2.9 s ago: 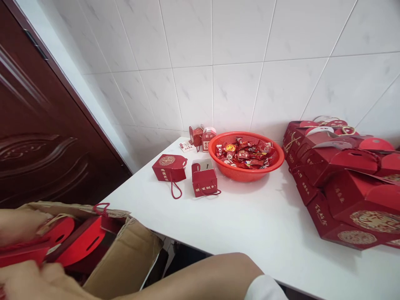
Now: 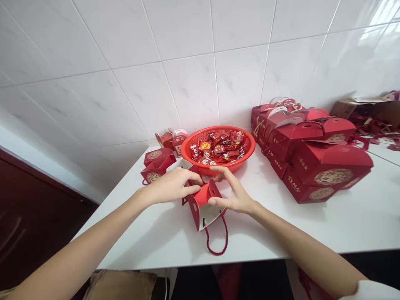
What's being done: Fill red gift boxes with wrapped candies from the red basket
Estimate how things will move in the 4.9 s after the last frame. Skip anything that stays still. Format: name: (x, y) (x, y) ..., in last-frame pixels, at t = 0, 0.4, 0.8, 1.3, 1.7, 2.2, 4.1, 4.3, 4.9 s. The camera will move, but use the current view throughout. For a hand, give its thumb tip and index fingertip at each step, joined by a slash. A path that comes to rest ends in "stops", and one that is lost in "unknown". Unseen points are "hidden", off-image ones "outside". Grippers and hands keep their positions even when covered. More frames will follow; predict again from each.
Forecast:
red gift box with gold emblem and rope handles: (205, 206) (207, 222) (212, 219) (211, 204) (207, 220) (215, 221) (216, 194) stops
left hand: (201, 187)/(202, 192) (206, 217)/(197, 203) (211, 221)/(206, 206) (202, 191)/(205, 188) (198, 234)/(210, 184) (201, 236)/(210, 187) (220, 168)/(222, 162) (213, 170)/(215, 167) (212, 151)/(217, 142)
right hand: (208, 201)/(210, 170) (215, 192)/(217, 180) (215, 185)/(221, 183) (220, 176)/(219, 177) (221, 205)/(212, 193) (231, 207)/(220, 200) (224, 144)/(223, 144) (220, 146)/(221, 146) (223, 146)/(223, 147)

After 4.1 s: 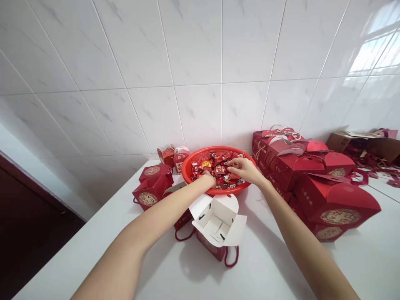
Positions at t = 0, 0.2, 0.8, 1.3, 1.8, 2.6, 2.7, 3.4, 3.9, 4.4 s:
left hand: (221, 192)/(223, 184) (213, 194)/(215, 190) (215, 175)/(221, 165) (209, 170)/(217, 158) (220, 167)/(224, 149) (226, 187)/(225, 184) (225, 190)/(228, 187) (222, 169)/(224, 169) (222, 175)/(226, 174) (220, 193)/(222, 188)
right hand: (227, 168)/(226, 168) (223, 169)/(224, 170) (226, 170)/(226, 171) (218, 173)/(217, 175) (218, 172)/(217, 168) (224, 165)/(232, 166) (228, 161)/(236, 163) (225, 161)/(229, 163) (225, 160)/(231, 162) (226, 161)/(230, 159)

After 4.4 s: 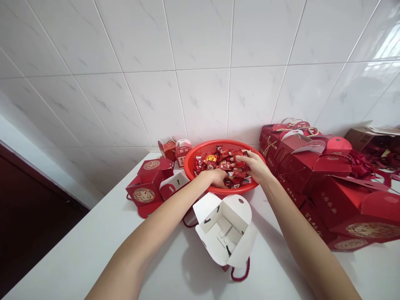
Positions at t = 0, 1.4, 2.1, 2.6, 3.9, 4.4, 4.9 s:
red gift box with gold emblem and rope handles: (225, 232) (225, 232) (225, 232) (225, 232) (225, 232) (225, 232) (222, 244)
red candy packet with colorful print: hidden (230, 165) (220, 163) (188, 157) (229, 225) (225, 236) (225, 236)
left hand: (225, 191)/(226, 185) (218, 154)/(223, 160) (216, 149)/(215, 159) (184, 137)/(184, 149) (218, 186)/(227, 167) (211, 190)/(220, 179) (203, 222)/(200, 211)
right hand: (233, 157)/(237, 155) (237, 149)/(235, 152) (231, 152)/(233, 154) (210, 177)/(213, 192) (235, 203)/(234, 207) (245, 208)/(239, 201) (253, 231)/(247, 214)

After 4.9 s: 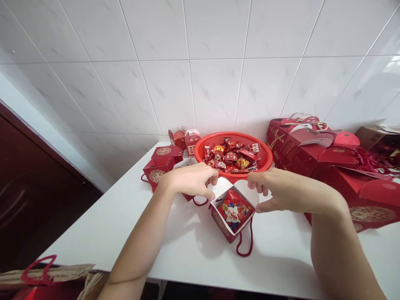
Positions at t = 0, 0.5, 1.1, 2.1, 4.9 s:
red gift box with gold emblem and rope handles: (231, 212) (242, 238) (240, 241) (243, 245) hidden
left hand: (213, 197)/(211, 189) (234, 233)/(231, 225) (230, 220)/(223, 214) (236, 228)/(245, 212) outside
right hand: (258, 207)/(253, 194) (251, 208)/(244, 198) (249, 222)/(234, 202) (282, 221)/(270, 199) (245, 159)/(240, 149)

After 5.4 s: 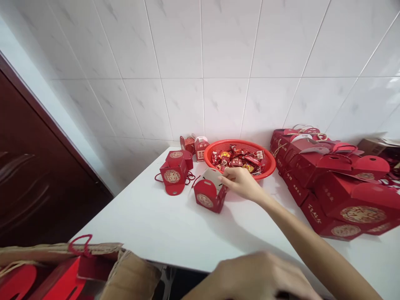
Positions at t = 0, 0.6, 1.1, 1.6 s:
small open red gift box with slotted flaps: (210, 192) (227, 204) (232, 204) (236, 210)
left hand: outside (220, 193)/(217, 191) (223, 193)/(211, 204) (229, 213)/(222, 200)
right hand: (219, 177)/(227, 185) (252, 210)/(252, 205) (238, 215)/(227, 185) (243, 207)/(242, 189)

